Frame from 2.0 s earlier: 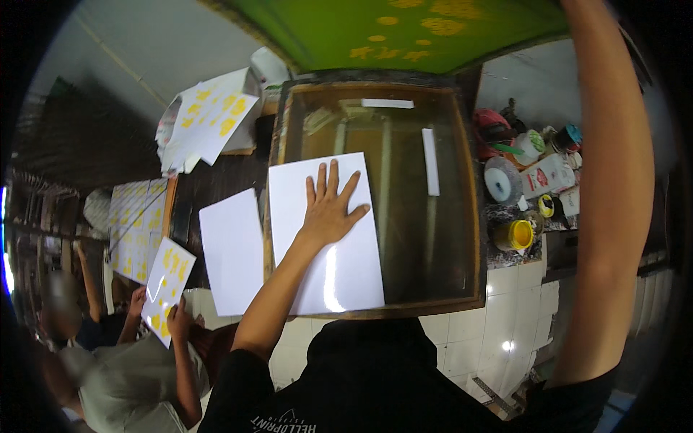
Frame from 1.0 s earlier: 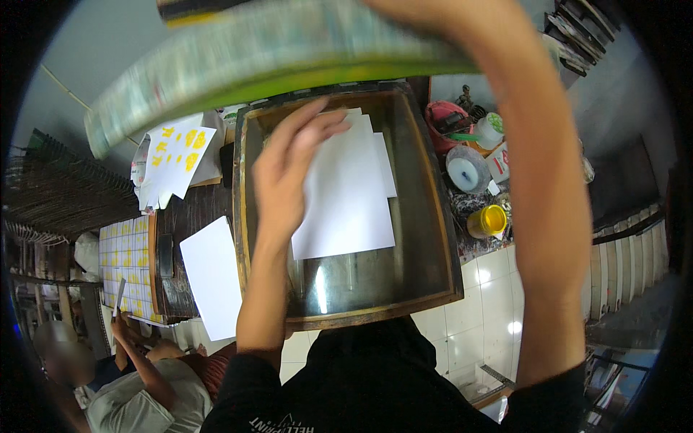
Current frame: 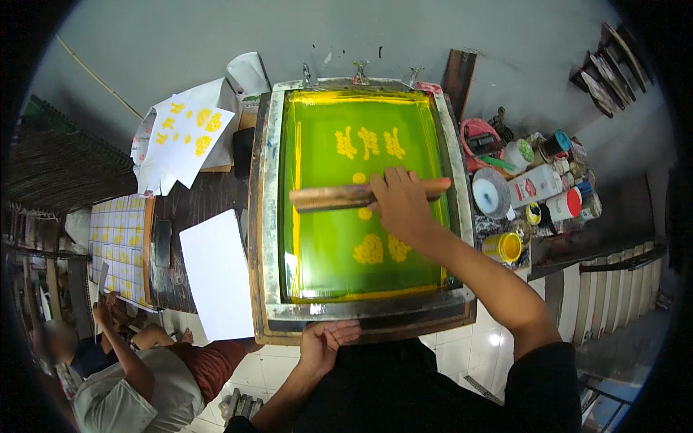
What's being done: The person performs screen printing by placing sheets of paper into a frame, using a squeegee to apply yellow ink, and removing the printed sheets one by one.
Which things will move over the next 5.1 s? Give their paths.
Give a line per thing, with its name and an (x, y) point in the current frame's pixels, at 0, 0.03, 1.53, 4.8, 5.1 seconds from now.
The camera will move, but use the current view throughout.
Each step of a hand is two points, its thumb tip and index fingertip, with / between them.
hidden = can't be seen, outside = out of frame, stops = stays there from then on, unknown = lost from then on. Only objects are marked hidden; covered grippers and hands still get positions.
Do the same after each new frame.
wooden squeegee: (368, 195) (369, 184) (382, 277) hidden hidden
white paper sheet: (218, 276) (218, 276) (218, 276) (358, 197) (365, 196)
left hand: (328, 322)/(349, 321) (328, 323)/(349, 322) (328, 320)/(345, 315) (410, 162)/(395, 132) (427, 143)/(406, 108)
right hand: (374, 204)/(376, 185) (373, 194)/(375, 175) (384, 282)/(391, 268) unknown

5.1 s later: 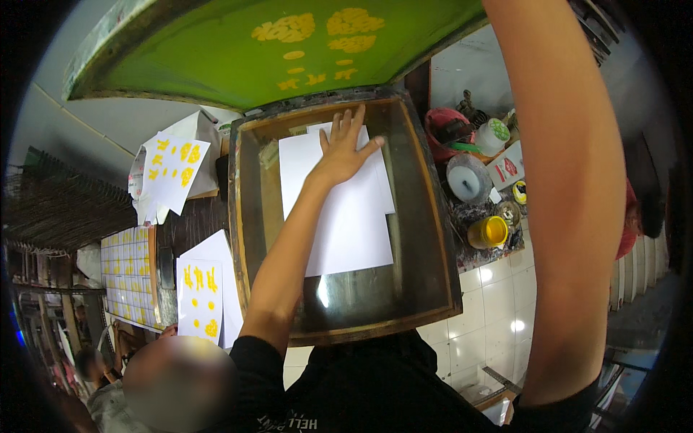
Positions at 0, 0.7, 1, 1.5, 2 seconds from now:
wooden squeegee: hidden (344, 271) (344, 258) (326, 137) (319, 98)
left hand: (381, 142)/(359, 111) (318, 317)/(332, 311) (320, 320)/(337, 315) (323, 337)/(340, 336) (322, 336)/(335, 334)

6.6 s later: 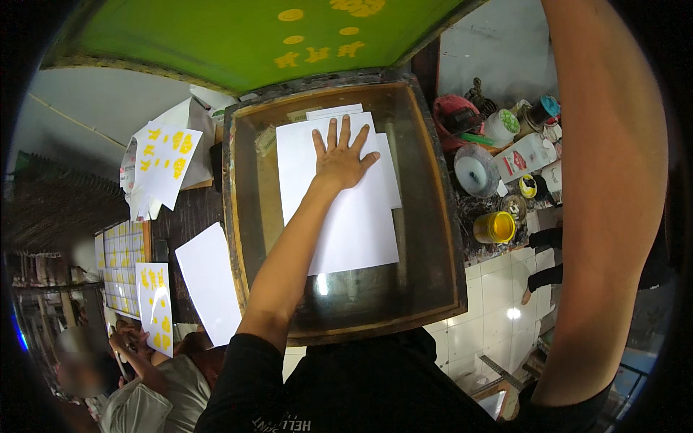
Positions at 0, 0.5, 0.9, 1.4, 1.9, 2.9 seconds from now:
green mesh printing screen in metal frame: hidden (308, 43) (325, 195) (337, 191) stops
wooden squeegee: hidden hidden (337, 236) (348, 257) (326, 116) (325, 112)
white paper sheet: (338, 197) (140, 328) stops
left hand: (379, 155)/(364, 127) (343, 119)/(334, 90) (308, 321)/(322, 319) (316, 317)/(331, 314) (318, 333)/(333, 335) (317, 324)/(332, 326)

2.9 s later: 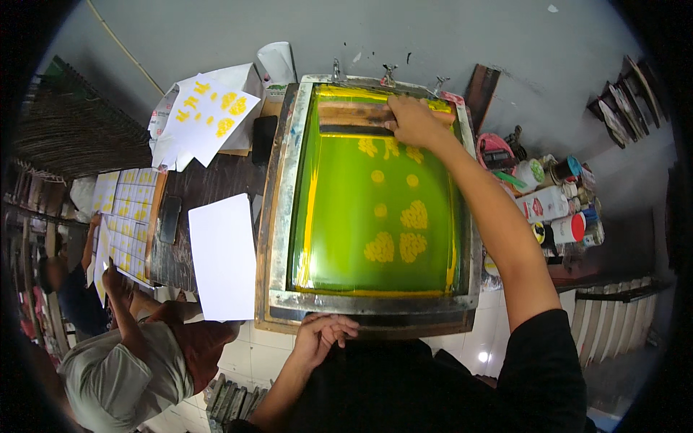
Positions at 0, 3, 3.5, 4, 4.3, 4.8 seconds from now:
green mesh printing screen in metal frame: (380, 193) hidden hidden (449, 51) (396, 176) (381, 195)
wooden squeegee: (386, 118) hidden hidden hidden (463, 112) (378, 269)
white paper sheet: (223, 258) (290, 271) (374, 203) (382, 198) (400, 273) (400, 273)
left hand: (331, 317)/(346, 322) (329, 243)/(313, 205) (426, 181)/(414, 146) (442, 149)/(423, 115) (344, 268)/(359, 244) (336, 310)/(352, 304)

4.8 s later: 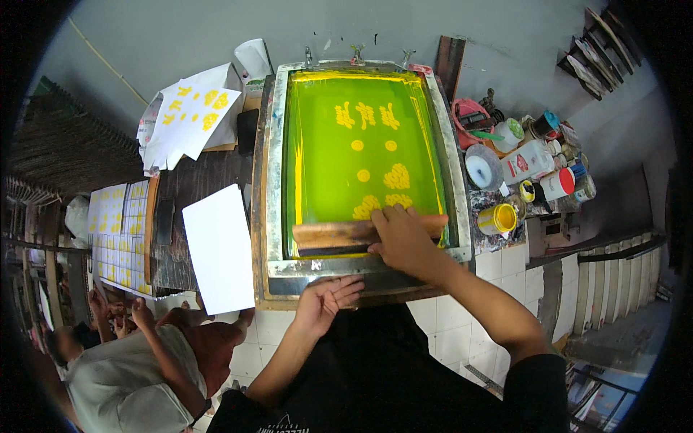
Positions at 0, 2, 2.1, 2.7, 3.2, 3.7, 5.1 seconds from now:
green mesh printing screen in metal frame: (364, 162) (367, 161) (371, 159) (380, 11) (382, 8) (384, 5) hidden
white paper sheet: (386, 213) (386, 213) (386, 213) (386, 213) (220, 243) (115, 266) (115, 266)
white paper sheet: (219, 250) (219, 250) (219, 250) (219, 250) hidden hidden (357, 166)
left hand: (335, 281)/(351, 274) (330, 283)/(346, 278) (327, 282)/(349, 270) (324, 201)/(277, 166) (187, 276)/(186, 277) (255, 305)/(255, 282) (406, 142)/(389, 113)
right hand: (373, 249)/(377, 224) (382, 238)/(386, 223) (389, 241)/(394, 227) outside unknown

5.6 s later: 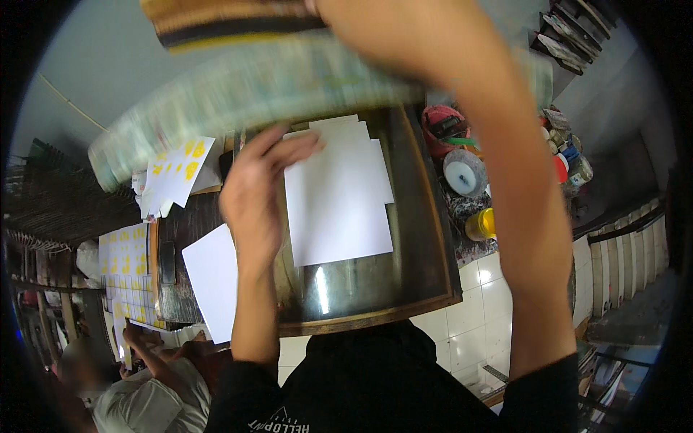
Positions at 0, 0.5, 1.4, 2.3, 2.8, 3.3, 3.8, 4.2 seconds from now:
green mesh printing screen in metal frame: (314, 92) (334, 192) (341, 196) (334, 189) (334, 189) (339, 182) (332, 183) (332, 182)
wooden squeegee: (287, 15) (344, 261) (325, 115) (345, 229) (349, 282) (344, 281) (348, 284) (352, 281)
white plastic jug with red label: (508, 159) (508, 159) (508, 159) (508, 159) (508, 159) (511, 159) (530, 129) (469, 92)
left hand: (268, 172)/(289, 138) (315, 307)/(328, 302) (320, 323)/(335, 324) (318, 312)/(327, 311) (301, 298)/(325, 308) (296, 300)/(321, 311) (304, 304)/(324, 313) (313, 301)/(330, 312)
right hand: outside (346, 275)/(350, 248) (326, 128)/(327, 107) (360, 234)/(352, 218) (363, 308)/(346, 286) (515, 166)/(538, 154) (531, 121)/(552, 111) (480, 105)/(478, 75)

